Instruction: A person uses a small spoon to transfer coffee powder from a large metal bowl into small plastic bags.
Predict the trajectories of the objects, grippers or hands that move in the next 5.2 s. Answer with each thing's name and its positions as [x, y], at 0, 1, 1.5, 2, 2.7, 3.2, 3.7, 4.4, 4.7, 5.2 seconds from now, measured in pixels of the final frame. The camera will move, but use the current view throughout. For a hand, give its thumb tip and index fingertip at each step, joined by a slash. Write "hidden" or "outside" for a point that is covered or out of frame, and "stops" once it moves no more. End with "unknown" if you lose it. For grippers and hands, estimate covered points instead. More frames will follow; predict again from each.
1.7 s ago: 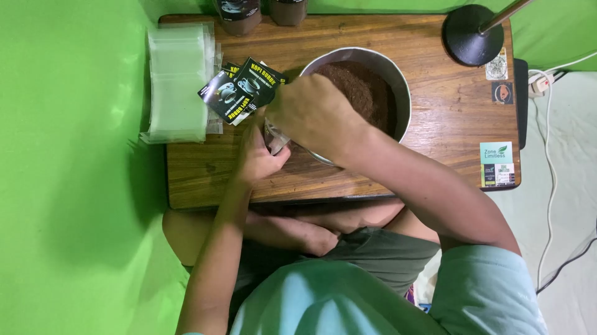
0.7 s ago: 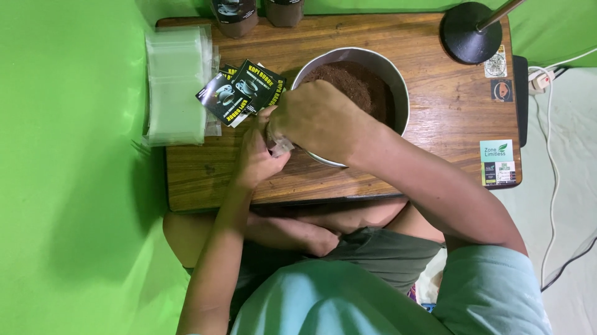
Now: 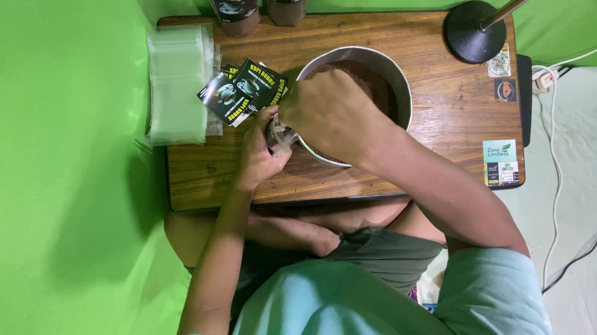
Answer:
clear plastic pouch with black coffee label: [280, 136] [273, 120] [288, 109] stops
small white plastic spoon: hidden [352, 89] [347, 86] [325, 95] [357, 72] [334, 89] [333, 92] [341, 81] [334, 100] [351, 86]
left hand: [288, 142]/[281, 108] [291, 129]/[271, 100] [308, 142]/[281, 85] [304, 139]/[283, 91] [299, 137]/[279, 90] [300, 136]/[279, 90] [302, 137]/[280, 90] stops
right hand: [304, 112]/[313, 117] [371, 89]/[365, 81] [365, 87]/[363, 82] [344, 97]/[340, 93] [373, 77]/[377, 71] [354, 89]/[354, 90] [355, 94]/[354, 93] [366, 84]/[359, 84] [358, 100]/[352, 95] [372, 92]/[367, 85]

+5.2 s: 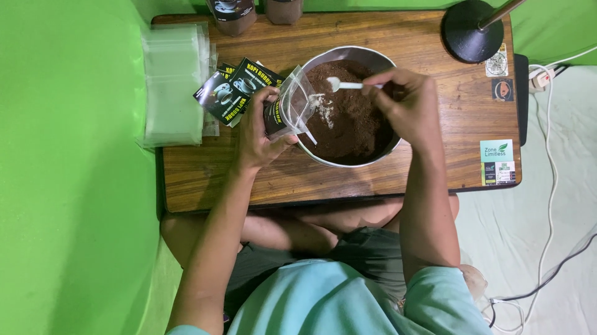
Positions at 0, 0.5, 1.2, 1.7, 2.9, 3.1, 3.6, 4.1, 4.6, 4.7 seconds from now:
small white plastic spoon: [349, 86] [328, 100] [326, 101] [362, 104] [326, 98] [325, 99] [337, 103] [340, 100] [329, 98] [332, 95]
right hand: [369, 92]/[365, 85] [357, 104]/[350, 102] [354, 108]/[345, 108] [384, 108]/[378, 104] [359, 103]/[351, 100] [360, 105]/[348, 104] [358, 104]/[349, 102] [362, 101]/[357, 97] [357, 101]/[348, 98] [365, 97]/[355, 95]

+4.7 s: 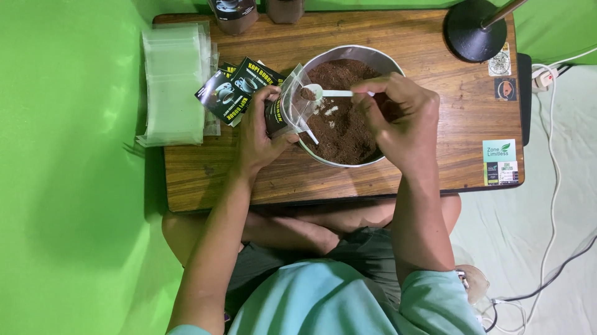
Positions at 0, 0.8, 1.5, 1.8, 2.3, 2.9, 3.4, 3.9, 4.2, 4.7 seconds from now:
clear plastic pouch with black coffee label: [288, 103] [288, 104] [287, 103] [285, 103] [287, 103] [258, 93] [264, 90] [306, 85] [310, 83] [309, 80]
small white plastic spoon: [333, 93] [339, 87] [334, 111] [346, 88] [329, 88] [346, 96] [358, 80] [357, 86] [369, 94] [365, 84]
left hand: [302, 137]/[279, 91] [302, 136]/[279, 90] [303, 137]/[281, 89] [302, 137]/[279, 90] [301, 135]/[278, 90] [266, 116]/[266, 88] [281, 124]/[262, 86] [320, 111]/[291, 64] [321, 114]/[296, 64] [322, 104]/[294, 59]
right hand: [366, 95]/[356, 92] [380, 88]/[364, 89] [358, 114]/[349, 111] [371, 90]/[367, 85] [362, 88]/[352, 90] [374, 102]/[366, 97] [383, 86]/[374, 82] [382, 87]/[374, 88] [393, 96]/[384, 94] [391, 86]/[383, 79]

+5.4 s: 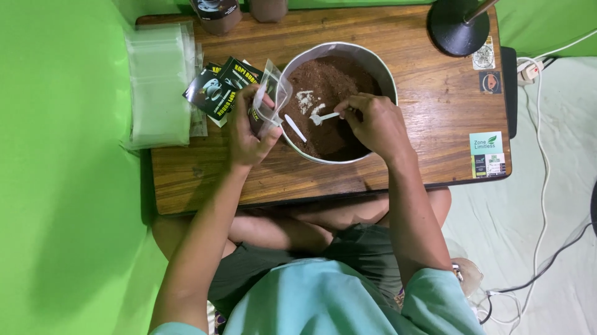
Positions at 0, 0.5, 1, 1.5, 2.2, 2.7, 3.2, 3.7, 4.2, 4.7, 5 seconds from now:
clear plastic pouch with black coffee label: [268, 100] [276, 101] [279, 103] [279, 101] [279, 102] [285, 106] stops
small white plastic spoon: [326, 116] [346, 89] [322, 91] [318, 91] [329, 111] [349, 81] [331, 90] [333, 87] [324, 112] [359, 74] [333, 87]
left hand: [288, 130]/[269, 89] [299, 135]/[274, 83] [298, 135]/[273, 91] [300, 130]/[272, 90] [297, 131]/[273, 91] [302, 133]/[272, 91] [302, 131]/[271, 91] [303, 128]/[273, 91] [299, 133]/[271, 88] [299, 127]/[273, 87] [300, 128]/[272, 89]
right hand: [350, 115]/[340, 115] [367, 90]/[362, 85] [355, 91]/[344, 86] [354, 91]/[337, 91] [351, 111]/[341, 108] [374, 80]/[369, 76] [360, 86]/[350, 85] [371, 86]/[353, 88] [344, 112]/[334, 110] [383, 74]/[380, 68] [361, 87]/[351, 83]

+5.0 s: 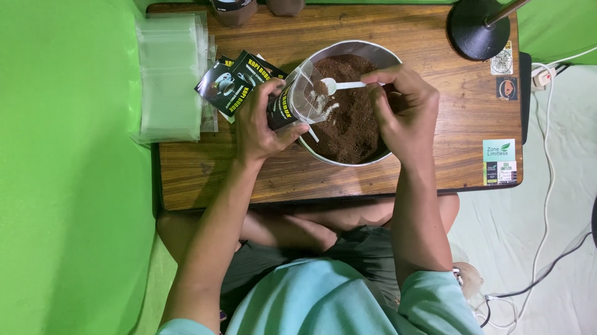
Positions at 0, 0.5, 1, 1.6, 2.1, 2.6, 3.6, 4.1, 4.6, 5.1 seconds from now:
small white plastic spoon: [346, 85] [346, 85] [339, 87] [330, 106] [368, 77] [346, 83] [347, 83] [349, 83] [345, 119] [364, 87]
right hand: [375, 86]/[365, 82] [378, 84]/[367, 82] [374, 84]/[357, 84] [348, 106]/[338, 103] [391, 77]/[387, 69] [378, 85]/[367, 80] [380, 82]/[365, 79] [387, 81]/[370, 84] [364, 115]/[357, 115] [389, 83]/[381, 81]

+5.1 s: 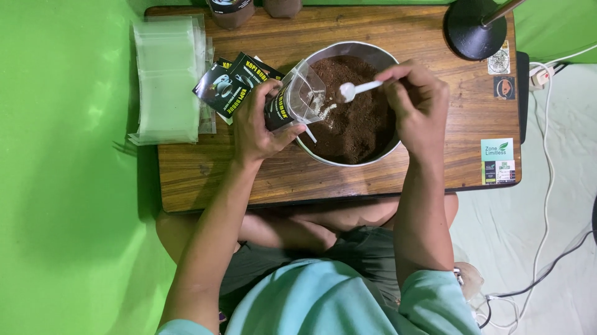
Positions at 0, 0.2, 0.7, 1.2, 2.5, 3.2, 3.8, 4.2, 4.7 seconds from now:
small white plastic spoon: [363, 87] [360, 75] [345, 83] [342, 83] [368, 80] [340, 85] [339, 84] [337, 86] [341, 116]
right hand: [387, 84]/[379, 82] [388, 75]/[381, 69] [374, 85]/[361, 77] [369, 84]/[360, 77] [394, 77]/[384, 72] [368, 83]/[357, 77] [368, 86]/[355, 77] [368, 84]/[356, 79] [361, 113]/[351, 112]

